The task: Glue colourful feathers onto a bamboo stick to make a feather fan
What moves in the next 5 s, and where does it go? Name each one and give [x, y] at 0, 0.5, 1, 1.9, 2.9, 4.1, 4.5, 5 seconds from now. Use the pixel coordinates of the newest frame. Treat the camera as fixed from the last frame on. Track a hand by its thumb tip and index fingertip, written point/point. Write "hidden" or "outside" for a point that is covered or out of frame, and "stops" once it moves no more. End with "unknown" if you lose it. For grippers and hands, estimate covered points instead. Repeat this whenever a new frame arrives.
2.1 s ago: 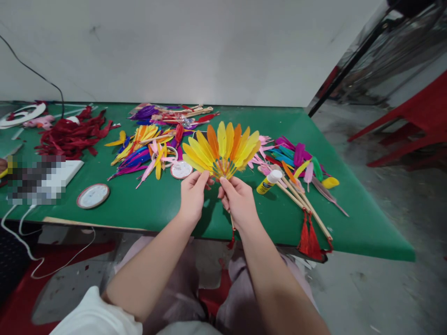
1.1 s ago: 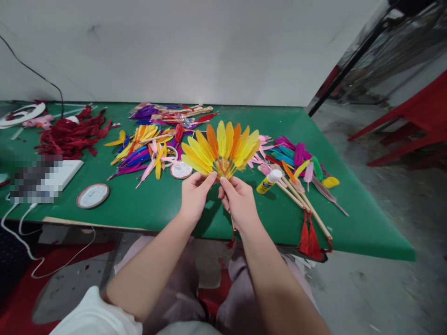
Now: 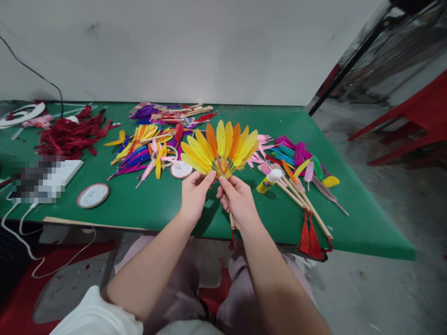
left hand: [216, 173]/[214, 179] [215, 172]/[213, 179] [215, 172]/[213, 178] [216, 172]/[214, 179] [201, 164]/[202, 172] [206, 168]/[206, 175] stops

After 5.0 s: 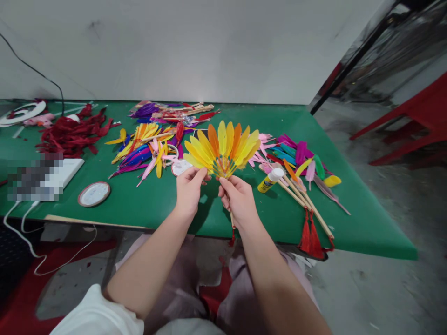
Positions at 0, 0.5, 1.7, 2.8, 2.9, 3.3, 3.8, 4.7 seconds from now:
left hand: [206, 168]/[207, 175] [205, 167]/[207, 175] [203, 165]/[208, 172] [216, 170]/[215, 175] stops

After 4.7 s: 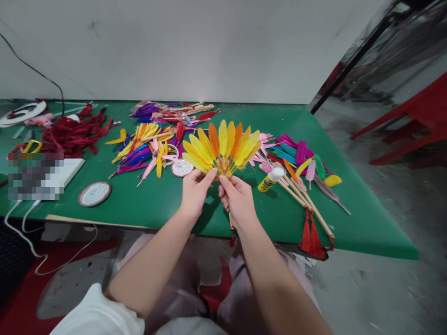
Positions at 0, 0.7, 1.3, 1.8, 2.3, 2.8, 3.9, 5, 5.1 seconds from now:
yellow and orange feather fan: [223, 158] [235, 153] [233, 153] [231, 152] [229, 153] [234, 151] [216, 156] [222, 179] [222, 179]
left hand: [217, 169]/[215, 174] [223, 175]/[221, 171] [221, 176]/[221, 171] [218, 174]/[220, 175] [215, 168]/[216, 173] [219, 171]/[220, 172] [172, 159]/[174, 160] [175, 162]/[177, 155] [177, 163]/[178, 157]
right hand: [220, 175]/[222, 188] [230, 171]/[226, 181] [229, 169]/[226, 178] [227, 169]/[223, 177] [225, 169]/[222, 176] [230, 166]/[226, 172] [223, 181]/[238, 161] [247, 188]/[244, 192] [257, 187]/[254, 196]

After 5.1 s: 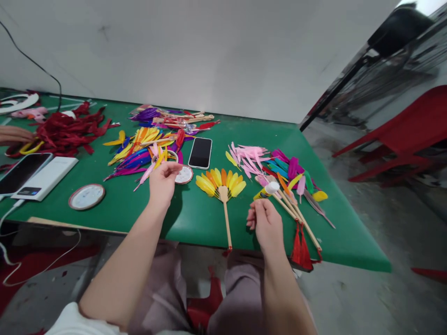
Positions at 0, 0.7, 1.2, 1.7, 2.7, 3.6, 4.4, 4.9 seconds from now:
yellow and orange feather fan: [222, 190] [222, 190] [222, 190] [252, 164] [231, 174] [227, 178] stops
yellow glue bottle with white cap: [266, 192] [266, 192] [266, 192] [266, 192] [266, 192] [266, 192] [278, 186] [291, 181]
single yellow feather: hidden hidden hidden hidden [205, 174] [219, 226] [222, 222] hidden
left hand: [179, 171]/[181, 165] [192, 168]/[192, 165] [189, 164]/[190, 159] [189, 170]/[195, 184] [213, 179]/[212, 181] [222, 208]/[228, 203] [218, 211]/[233, 202] [230, 191]/[226, 178]
right hand: [256, 200]/[252, 208] [290, 200]/[286, 202] [255, 206]/[251, 216] [237, 197]/[232, 204] [227, 202]/[223, 211] [236, 201]/[237, 213] unknown

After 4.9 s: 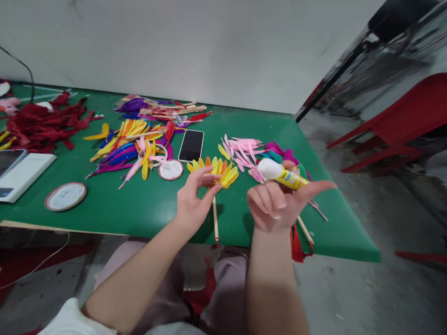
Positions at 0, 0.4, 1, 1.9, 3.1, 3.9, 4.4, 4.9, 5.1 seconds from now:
yellow glue bottle with white cap: [283, 175] [255, 181] [239, 189] [239, 188] [254, 192] [246, 190] [249, 189] [244, 199] [241, 199]
left hand: [219, 187]/[213, 173] [220, 189]/[225, 180] [216, 189]/[223, 184] [218, 189]/[224, 187] [216, 185]/[217, 181] [216, 185]/[217, 179] [214, 181]/[212, 175] [218, 184]/[218, 180] [226, 198]/[229, 197]
right hand: [335, 177]/[274, 156] [271, 176]/[252, 172] [249, 180]/[235, 183] [248, 180]/[235, 182] [237, 183]/[252, 172] [222, 189]/[244, 170] [226, 190]/[243, 173] [242, 202]/[238, 190] [244, 204]/[236, 192]

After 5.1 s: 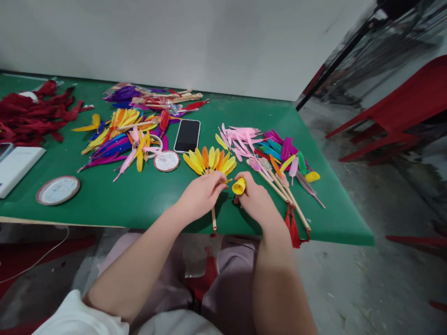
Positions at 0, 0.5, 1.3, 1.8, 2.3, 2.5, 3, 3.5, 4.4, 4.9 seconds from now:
yellow glue bottle with white cap: [239, 188] [237, 188] [279, 179] [249, 175] [254, 167] [250, 172] [251, 181] [249, 185] [249, 188] [248, 188]
left hand: [224, 186]/[226, 186] [231, 209]/[228, 213] [221, 176]/[224, 174] [222, 184]/[226, 178] [216, 177]/[225, 165] [219, 178]/[228, 167] [225, 183]/[230, 177] [227, 187]/[233, 181] [228, 189]/[236, 187] [228, 189]/[235, 186]
right hand: [242, 193]/[234, 181] [242, 189]/[236, 182] [300, 171]/[267, 171] [260, 169]/[249, 170] [269, 170]/[260, 160] [267, 173]/[264, 164] [272, 171]/[263, 177] [262, 179]/[262, 173] stops

